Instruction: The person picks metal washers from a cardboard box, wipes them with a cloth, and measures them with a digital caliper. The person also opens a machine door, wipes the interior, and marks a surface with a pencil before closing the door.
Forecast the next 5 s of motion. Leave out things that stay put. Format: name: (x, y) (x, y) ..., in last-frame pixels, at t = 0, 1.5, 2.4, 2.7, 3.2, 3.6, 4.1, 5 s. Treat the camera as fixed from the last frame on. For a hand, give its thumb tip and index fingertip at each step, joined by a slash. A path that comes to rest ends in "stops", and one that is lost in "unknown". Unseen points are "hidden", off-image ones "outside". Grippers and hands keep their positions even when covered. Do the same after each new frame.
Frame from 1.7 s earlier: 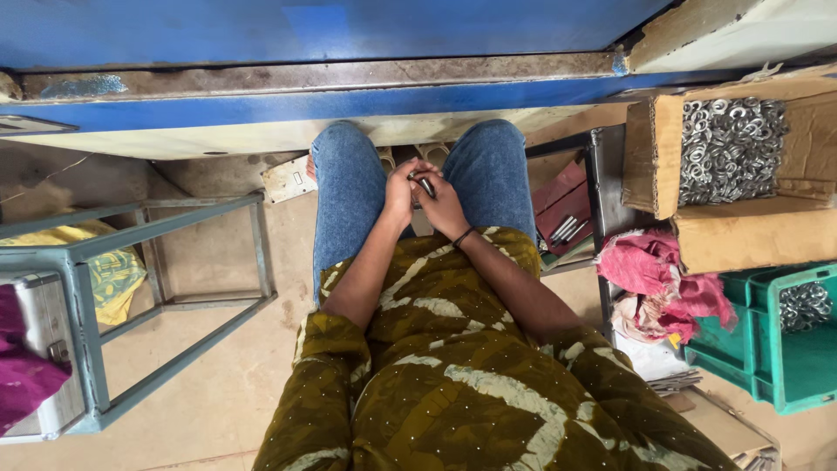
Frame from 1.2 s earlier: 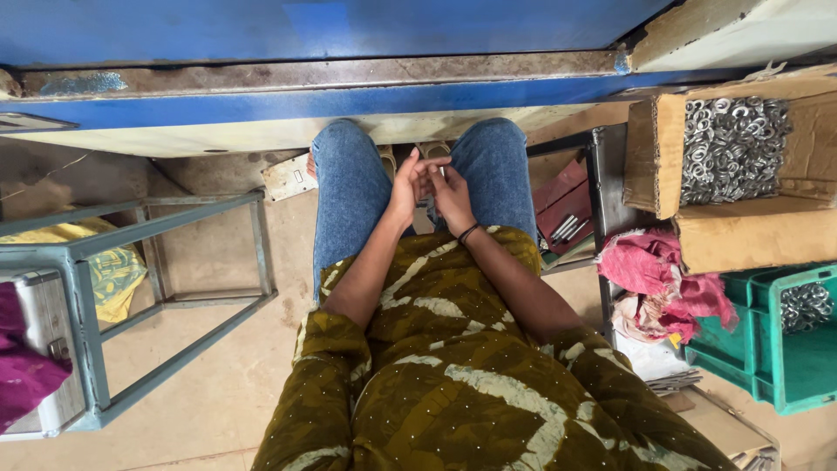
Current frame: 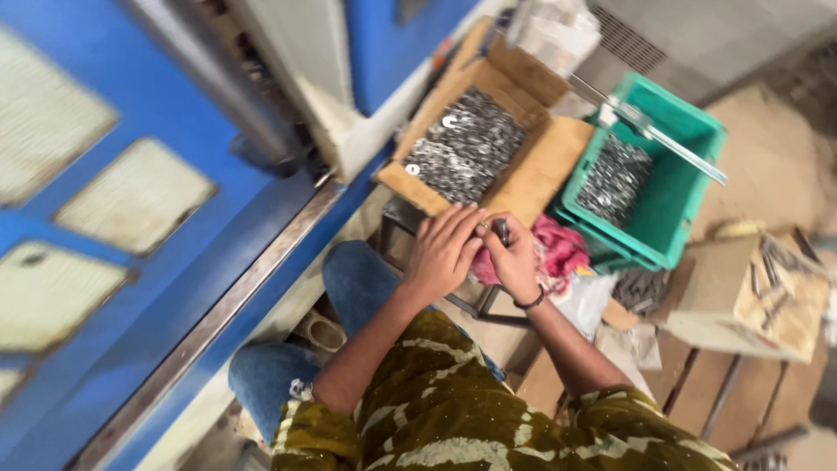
short steel rod: (501, 232) (453, 208) (430, 149) (436, 149) (434, 150) (434, 149) (437, 150) (216, 203)
left hand: (477, 239)/(480, 208) (459, 199)/(466, 196) (437, 158)/(441, 150) (441, 160)/(446, 154) (440, 161)/(445, 153) (439, 160)/(444, 152) (441, 161)/(446, 152) (222, 164)/(244, 143)
right hand: (482, 229)/(483, 227) (492, 207)/(484, 179) (481, 159)/(477, 150) (481, 158)/(467, 148) (470, 158)/(470, 153) (468, 161)/(462, 162) (465, 169)/(464, 166) (392, 189)/(390, 179)

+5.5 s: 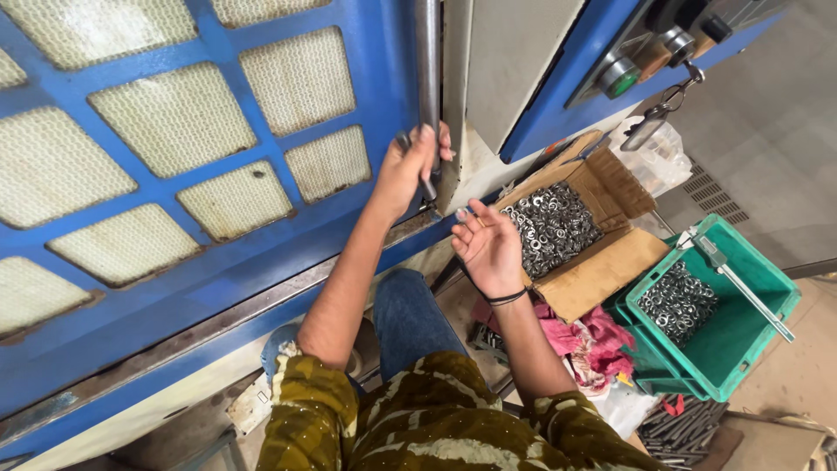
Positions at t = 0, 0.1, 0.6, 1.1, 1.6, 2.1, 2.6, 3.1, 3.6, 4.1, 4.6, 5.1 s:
blue sliding machine door: (203, 164) (204, 159) (171, 146) (156, 156) (143, 150) (172, 134) (183, 135) (187, 124) (187, 127) (190, 135) (180, 133) (169, 142)
metal washer: (462, 213) (460, 207) (462, 205) (445, 201) (440, 198) (444, 201) (447, 208) (446, 206) (446, 209) (446, 206) (450, 216) (441, 234)
left hand: (428, 123)/(450, 135) (437, 136)/(450, 144) (438, 144)/(445, 166) (447, 151)/(449, 174) (446, 150)/(452, 164) (448, 151)/(450, 175) (451, 152)/(454, 176) (453, 151)/(456, 175) (454, 151)/(456, 174) (453, 152)/(453, 172) (446, 156)/(448, 171) (440, 160)/(441, 182)
right hand: (489, 213)/(473, 206) (500, 209)/(474, 203) (509, 204)/(484, 214) (506, 208)/(467, 205) (511, 212)/(467, 207) (513, 214)/(470, 209) (513, 215)/(461, 189) (514, 215)/(463, 191) (514, 219)/(463, 198) (517, 223)/(465, 197) (514, 227)/(465, 204) (493, 226)/(446, 209)

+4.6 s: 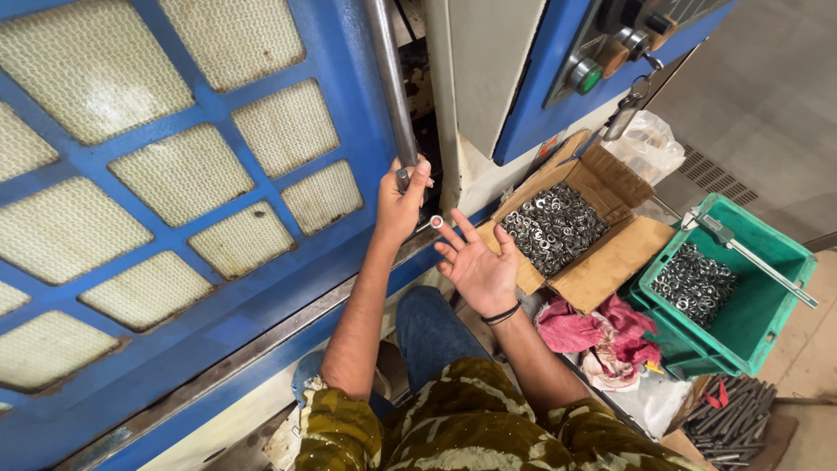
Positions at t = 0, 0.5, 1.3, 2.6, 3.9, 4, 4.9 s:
short steel rod: (403, 179) (397, 185) (396, 187) (363, 206) (72, 414) (55, 428) (23, 448)
blue sliding machine door: (183, 183) (170, 193) (162, 191) (149, 217) outside outside outside
metal washer: (437, 222) (431, 241) (437, 241) (398, 215) (224, 304) (213, 287) (129, 235)
left hand: (423, 166)/(429, 181) (417, 171)/(423, 192) (416, 171)/(419, 196) (382, 188)/(391, 205) (48, 387)/(76, 399) (29, 400)/(61, 410) outside/(19, 424)
right hand: (498, 224)/(450, 209) (479, 226)/(432, 217) (480, 222)/(439, 219) (474, 209)/(418, 207) (237, 270)/(217, 289) (213, 255)/(199, 271) (133, 214)/(132, 228)

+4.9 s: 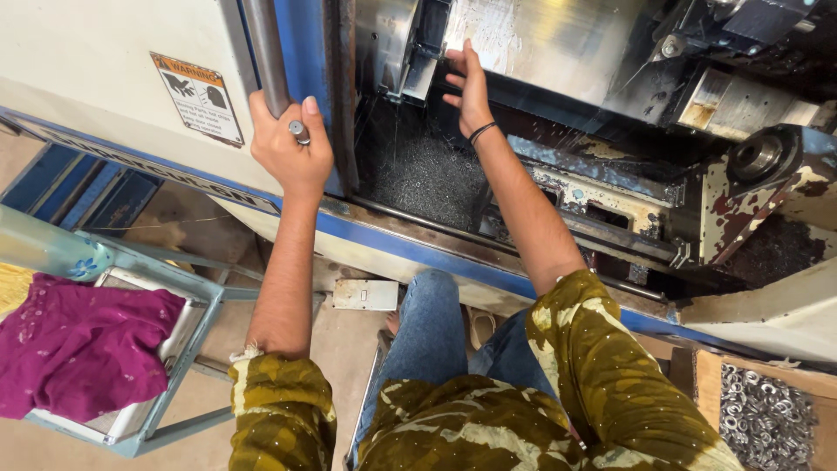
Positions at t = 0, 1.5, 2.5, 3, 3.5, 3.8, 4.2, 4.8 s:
metal washer: (446, 56) (454, 50) (497, 59) (478, 36) (477, 40) (473, 35) (471, 33) (466, 32)
right hand: (471, 48)/(449, 53) (470, 54)/(453, 47) (516, 60)/(496, 58) (489, 46)/(478, 33) (487, 48)/(476, 38) (481, 46)/(475, 33) (476, 45)/(474, 31) (470, 46)/(470, 29)

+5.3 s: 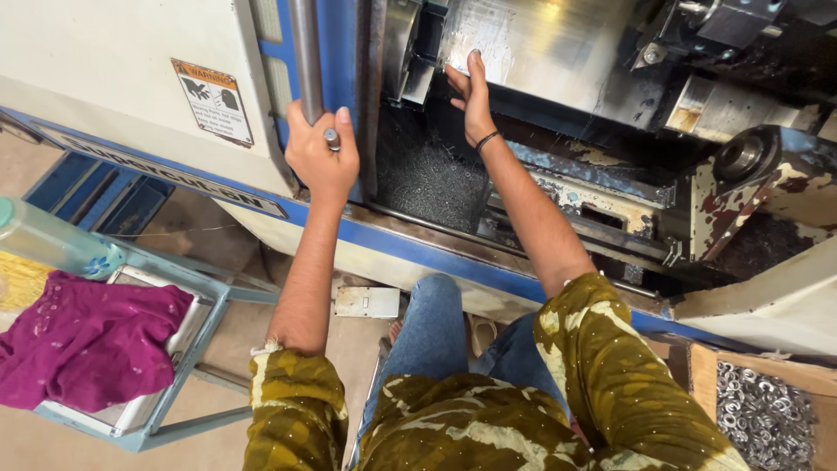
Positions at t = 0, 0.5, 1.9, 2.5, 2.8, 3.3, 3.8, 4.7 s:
short steel rod: (332, 139) (337, 145) (607, 434) (551, 420) stops
metal washer: (475, 54) (486, 73) hidden hidden hidden (657, 450) (662, 448) (669, 454)
metal washer: (446, 68) (453, 82) hidden hidden hidden hidden hidden (670, 467)
left hand: (345, 108)/(340, 127) (350, 113)/(345, 131) (629, 413)/(628, 444) (573, 399)/(571, 424) stops
right hand: (473, 61)/(475, 55) (497, 69)/(481, 70) outside outside outside (636, 451)/(638, 449) (642, 463)/(651, 454) outside

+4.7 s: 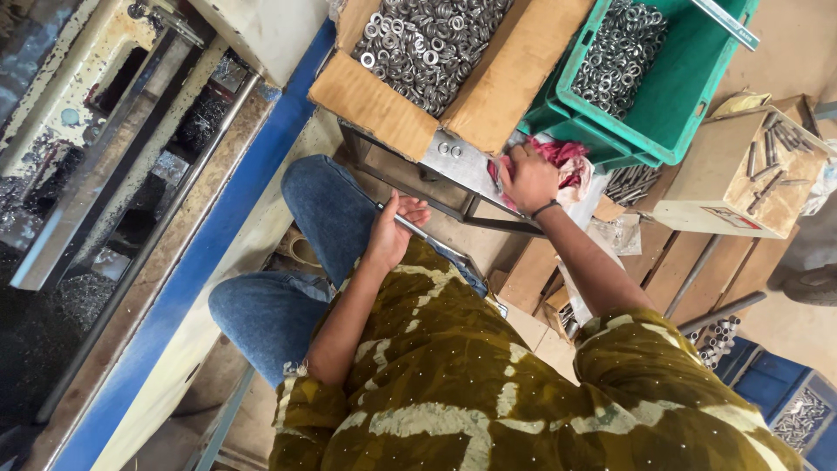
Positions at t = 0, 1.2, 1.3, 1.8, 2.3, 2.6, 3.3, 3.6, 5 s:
pink cloth rag: (549, 167) (539, 172) (541, 169) (544, 169) (539, 169) (538, 174) (536, 169) (537, 168) (528, 160)
right hand: (500, 161)/(513, 158) (516, 158)/(531, 161) (523, 150)/(532, 158) (524, 158)/(535, 168) (520, 178)/(541, 160) (514, 184)/(521, 195) (512, 177)/(521, 164) (510, 173)/(524, 170) (515, 168)/(547, 137)

